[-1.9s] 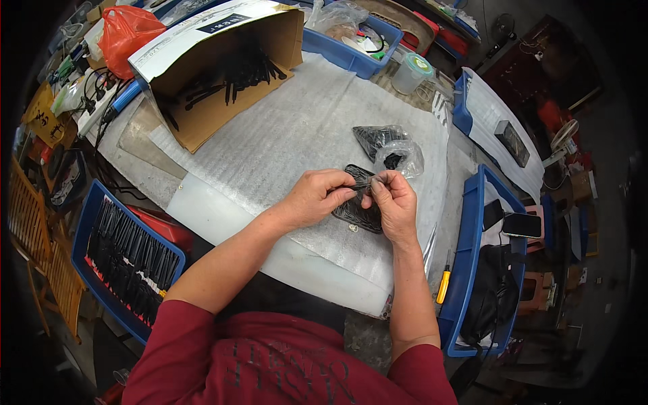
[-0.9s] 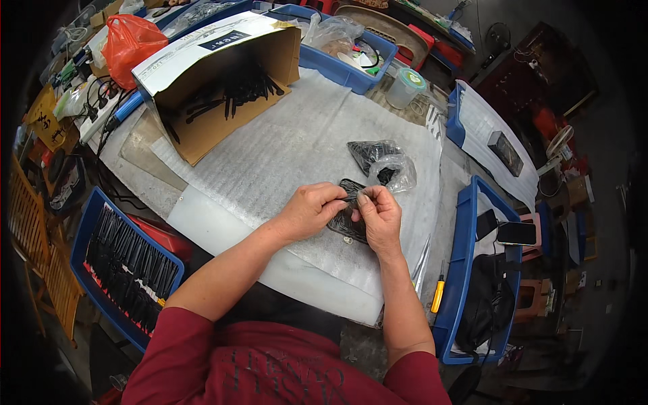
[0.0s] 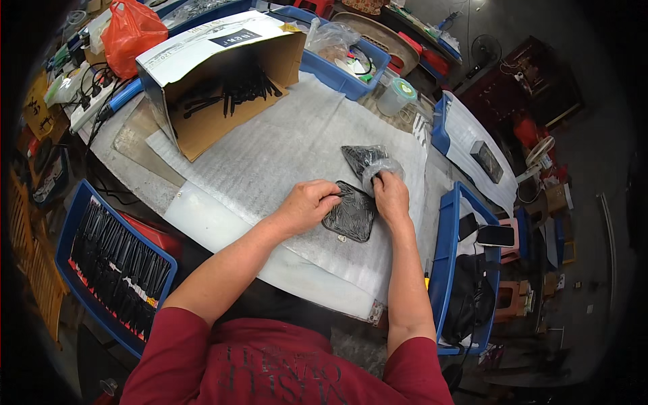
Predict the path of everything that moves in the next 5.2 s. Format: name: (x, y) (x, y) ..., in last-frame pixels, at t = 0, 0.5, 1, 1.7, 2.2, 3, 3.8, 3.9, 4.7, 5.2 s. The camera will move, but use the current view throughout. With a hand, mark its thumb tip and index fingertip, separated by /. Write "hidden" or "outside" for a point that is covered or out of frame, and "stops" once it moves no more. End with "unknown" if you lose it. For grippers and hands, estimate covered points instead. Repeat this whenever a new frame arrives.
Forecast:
black plastic strip: (339, 193) (339, 195) (340, 193) (348, 200) (348, 208) stops
small black plastic piece: hidden hidden (388, 181) (380, 189) (367, 195) stops
left hand: (338, 199)/(337, 192) (339, 199)/(338, 192) (339, 199)/(338, 191) (342, 205)/(341, 198) (341, 211)/(342, 204) stops
right hand: (379, 177)/(381, 173) (376, 177)/(379, 177) (384, 183)/(387, 179) (370, 198)/(378, 186) (360, 205)/(364, 192) (357, 203)/(361, 188) stops

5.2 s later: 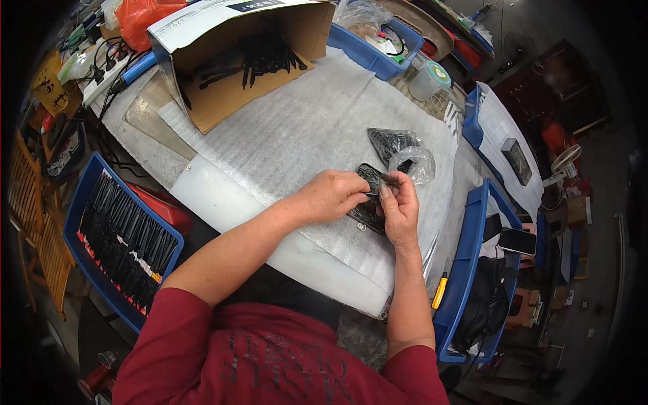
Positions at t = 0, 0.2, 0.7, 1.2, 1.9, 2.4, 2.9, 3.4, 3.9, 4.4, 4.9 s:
black plastic strip: (369, 194) (367, 193) (367, 191) (368, 191) (368, 192) (368, 191) (369, 192) (372, 191) (384, 180) (186, 176) (100, 237)
left hand: (363, 199)/(365, 191) (362, 198)/(364, 190) (362, 196)/(362, 188) (361, 195)/(362, 188) (362, 196)/(363, 189) (362, 195)/(363, 188) (362, 195)/(364, 188) (365, 192)/(364, 187) (370, 187)/(365, 184) (182, 187)/(181, 175) (102, 234)/(103, 235)
right hand: (381, 189)/(384, 177) (377, 190)/(377, 190) (377, 187)/(378, 192) (376, 187)/(377, 196) (377, 190)/(377, 196) (378, 190)/(378, 199) (379, 188)/(378, 198) (380, 186)/(381, 194) (396, 173)/(390, 183) (412, 170)/(405, 169) (411, 170)/(405, 169)

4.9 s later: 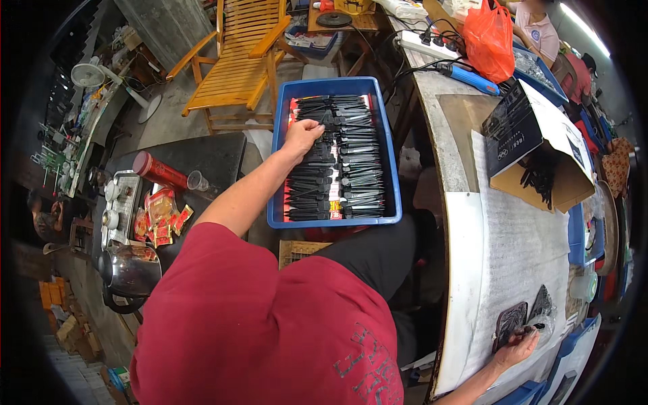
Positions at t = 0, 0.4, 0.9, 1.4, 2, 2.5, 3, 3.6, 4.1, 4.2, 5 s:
black plastic strip: (320, 127) (311, 147) (312, 149) (321, 148) (326, 142) hidden hidden hidden hidden hidden hidden
black plastic strip: hidden hidden hidden hidden hidden hidden hidden hidden (525, 173) (528, 169) (520, 190)
left hand: (326, 127)/(323, 129) (306, 135)/(304, 138) (301, 148)/(292, 141) (320, 149)/(322, 144) (325, 145)/(327, 144) (315, 145)/(320, 142) (311, 154)/(311, 148) (413, 168)/(419, 161) (511, 186)/(513, 184) (515, 176)/(517, 175) (508, 186)/(502, 180)

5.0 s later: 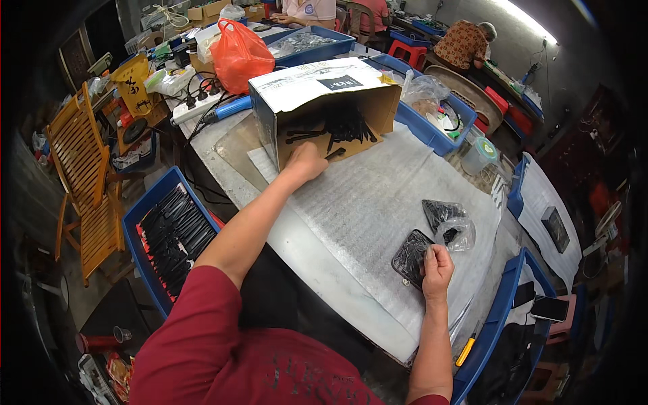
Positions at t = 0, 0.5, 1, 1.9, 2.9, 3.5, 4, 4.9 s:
black plastic strip: (332, 155) (388, 251) (411, 237) (407, 209) (425, 236) (423, 247) stops
left hand: (321, 161)/(314, 162) (368, 252)/(369, 246) (409, 242)/(412, 232) (406, 214)/(412, 214) (414, 243)/(418, 239) (413, 251)/(416, 249) stops
right hand: (430, 248)/(424, 251) (413, 250)/(414, 240) (427, 245)/(424, 243) (423, 261)/(425, 258) (433, 249)/(433, 240) (438, 245)/(435, 245) (435, 245)/(433, 246) (427, 246)/(426, 248)

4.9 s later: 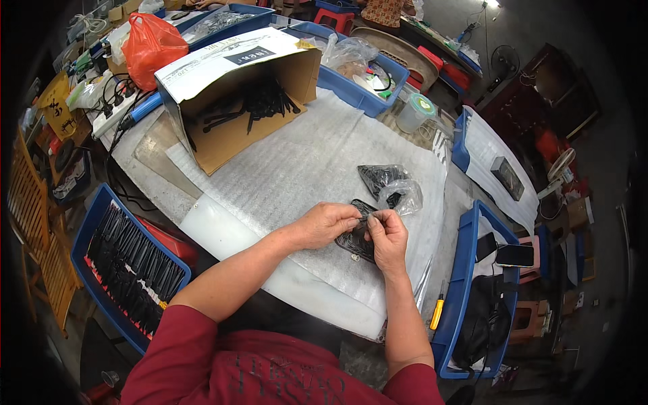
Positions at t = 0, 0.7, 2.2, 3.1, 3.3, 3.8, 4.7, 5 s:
right hand: (371, 216)/(370, 218) (414, 198)/(411, 198) (385, 209)/(385, 207) (373, 214)/(371, 221) (376, 213)/(373, 216) (374, 214)/(371, 218) (369, 219)/(369, 222) (368, 220)/(368, 222)

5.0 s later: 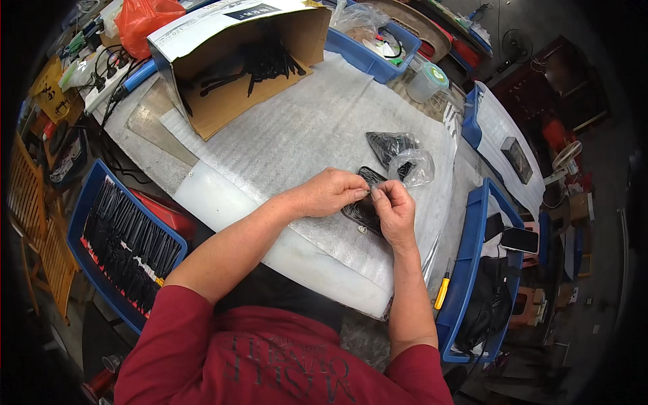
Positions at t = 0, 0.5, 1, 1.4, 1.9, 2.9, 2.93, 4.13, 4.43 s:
black plastic strip: (370, 190) (369, 190) (369, 189) (368, 190) (369, 187) (394, 167) (404, 167) (109, 251) (113, 261)
right hand: (377, 190)/(376, 192) (376, 190)/(376, 191) (374, 190)/(375, 192) (374, 190)/(376, 193) (375, 186)/(376, 191) (401, 169)/(396, 168) (405, 171)/(401, 165) (408, 172)/(404, 163) (403, 172)/(396, 171)

